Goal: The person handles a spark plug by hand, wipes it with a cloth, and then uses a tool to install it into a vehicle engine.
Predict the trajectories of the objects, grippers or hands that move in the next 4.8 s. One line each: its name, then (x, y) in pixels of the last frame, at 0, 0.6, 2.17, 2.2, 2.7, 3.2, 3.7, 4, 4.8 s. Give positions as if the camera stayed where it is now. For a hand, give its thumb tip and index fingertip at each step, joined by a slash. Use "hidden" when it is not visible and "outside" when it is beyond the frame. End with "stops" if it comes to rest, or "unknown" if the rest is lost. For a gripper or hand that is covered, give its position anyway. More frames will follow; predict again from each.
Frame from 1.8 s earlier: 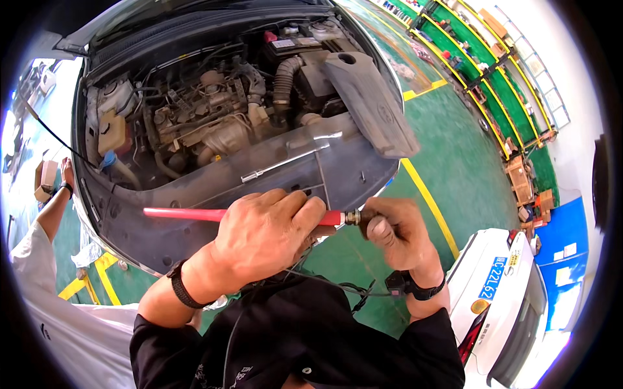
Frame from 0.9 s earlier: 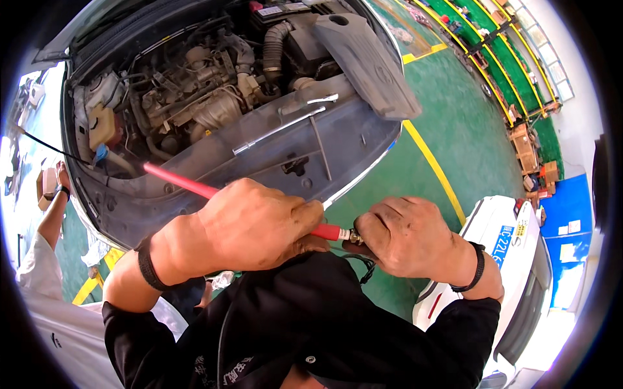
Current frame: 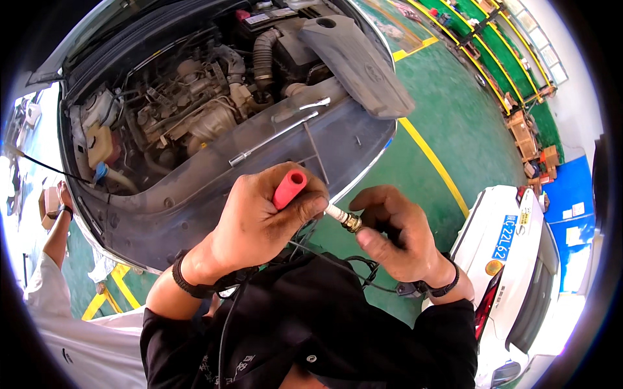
red rubber tube: (275, 204) (268, 203) (257, 206) (256, 207) (253, 207) (243, 208) (241, 207) (243, 207) (234, 207)
spark plug: (349, 221) (334, 222) (326, 214) (326, 214) (322, 217) (321, 214) (315, 219) (313, 221) (305, 218)
left hand: (324, 203)/(317, 201) (320, 194)/(314, 194) (302, 192)/(302, 182) (301, 191)/(302, 182) (294, 194)/(297, 184) (287, 193)/(287, 183) (288, 197)/(283, 188) (289, 197)/(282, 190) (276, 201)/(272, 187)
right hand: (356, 236)/(360, 208) (342, 242)/(352, 224) (337, 228)/(335, 219) (337, 228)/(335, 219) (337, 225)/(323, 221) (341, 216)/(324, 218) (334, 217)/(313, 232) (331, 218)/(310, 230) (323, 223)/(316, 216)

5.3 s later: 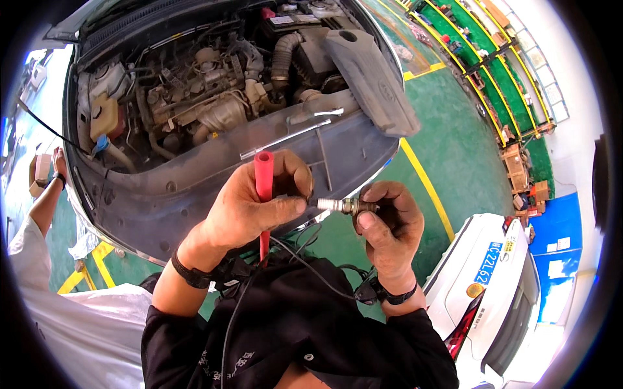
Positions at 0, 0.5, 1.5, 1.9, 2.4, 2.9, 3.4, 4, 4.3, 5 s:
red rubber tube: (264, 204) (273, 224) (274, 225) (270, 226) (271, 225) (270, 226) (269, 221) (286, 214) (286, 223) (258, 209)
spark plug: (346, 206) (362, 205) (360, 199) (362, 205) (364, 210) (363, 211) (361, 212) (359, 206) (360, 205) (336, 209)
left hand: (308, 208)/(305, 193) (322, 219)/(322, 224) (322, 227)/(320, 225) (320, 226)/(315, 222) (326, 230)/(316, 219) (322, 230)/(316, 218) (324, 222)/(313, 211) (324, 197)/(317, 195) (326, 206)/(322, 199) (301, 192)/(302, 190)
right hand: (359, 216)/(368, 195) (385, 210)/(388, 178) (381, 202)/(387, 173) (382, 214)/(391, 187) (385, 221)/(397, 195) (383, 223)/(406, 204) (377, 226)/(405, 212) (364, 230)/(391, 227) (369, 227)/(396, 222) (344, 228)/(370, 226)

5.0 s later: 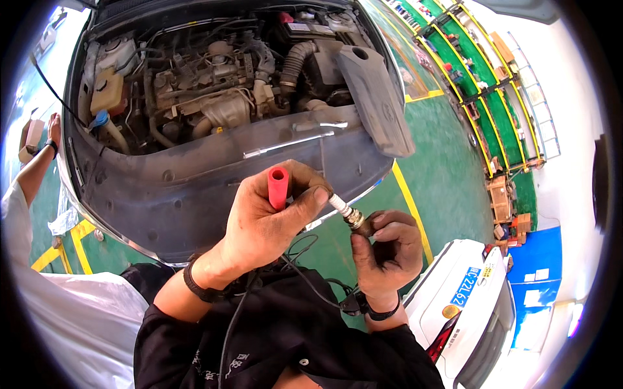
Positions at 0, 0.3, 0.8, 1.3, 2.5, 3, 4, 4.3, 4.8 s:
red rubber tube: (277, 206) (271, 201) (277, 200) (285, 196) (284, 196) (285, 200) (278, 201) (274, 198) (270, 197)
spark plug: (350, 215) (336, 219) (334, 219) (337, 216) (330, 217) (329, 220) (319, 225) stops
left hand: (323, 194)/(323, 193) (321, 188)/(321, 188) (326, 185)/(329, 187) (332, 182)/(331, 175) (332, 178)/(319, 183) (334, 183)/(323, 186) (322, 191)/(320, 189) (319, 187)/(316, 182) (315, 185)/(314, 178)
right hand: (353, 234)/(379, 234) (332, 251)/(358, 241) (332, 249)/(351, 239) (333, 246)/(352, 232) (344, 234)/(342, 222) (339, 241)/(340, 225) (326, 244)/(304, 229) (329, 246)/(304, 229) (324, 247)/(310, 231)

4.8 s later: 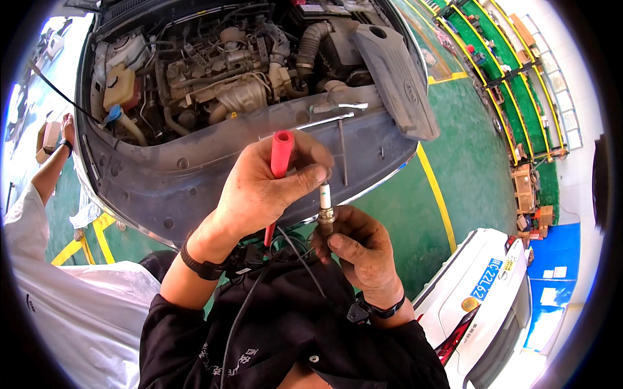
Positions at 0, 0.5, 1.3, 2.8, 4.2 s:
red rubber tube: (276, 185) (285, 211) (295, 215) (303, 218) (291, 216)
spark plug: (326, 211) (347, 203) (351, 200) (360, 205) (343, 200)
left hand: (325, 171)/(324, 163) (332, 215)/(336, 195) (343, 216)/(346, 200) (352, 225)/(356, 210) (342, 220)/(338, 212)
right hand: (335, 239)/(322, 220) (357, 227)/(336, 210) (360, 225)/(335, 204) (375, 228)/(344, 224) (367, 213)/(334, 219)

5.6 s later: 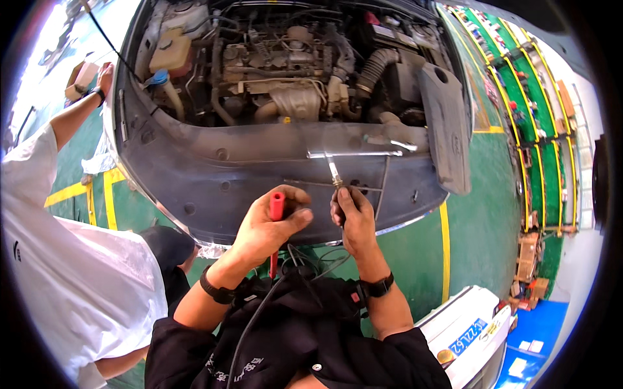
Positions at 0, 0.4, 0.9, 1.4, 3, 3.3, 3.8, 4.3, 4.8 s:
red rubber tube: (275, 230) (228, 238) (215, 209) (197, 163) (213, 149) stops
spark plug: (336, 177) (288, 155) (283, 157) (277, 158) stops
left hand: (310, 214)/(306, 200) (230, 201)/(231, 197) (198, 166)/(211, 167) (139, 150)/(160, 145) (179, 162)/(195, 161) (182, 176)/(226, 158) (222, 251)/(230, 247) (207, 287)/(213, 285) (253, 348)/(258, 344)
right hand: (344, 188)/(336, 200) (291, 162)/(291, 175) (283, 162)/(288, 179) (283, 169)/(291, 176) (356, 172)/(348, 170) (366, 151)/(328, 151) (435, 197)/(428, 197) (359, 202)/(356, 203) (301, 191)/(300, 195)

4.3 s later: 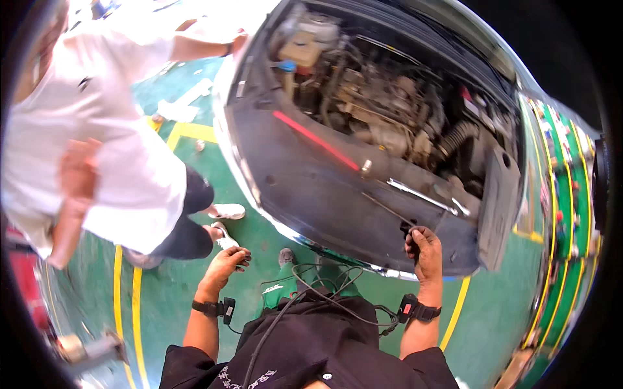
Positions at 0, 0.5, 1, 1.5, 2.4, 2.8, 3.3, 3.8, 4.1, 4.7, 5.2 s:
left hand: (243, 253)/(249, 255) (241, 333)/(247, 332) (275, 370)/(278, 371) (286, 386)/(279, 384) (243, 315)/(247, 317) (281, 219)/(275, 222) (288, 178)/(283, 180) (294, 182)/(289, 183) stops
right hand: (417, 231)/(413, 232) (375, 205)/(372, 208) (368, 210)/(366, 212) (366, 241)/(366, 238) (457, 237)/(457, 238) (465, 215)/(465, 217) (414, 209)/(421, 203) (358, 184)/(377, 154) stops

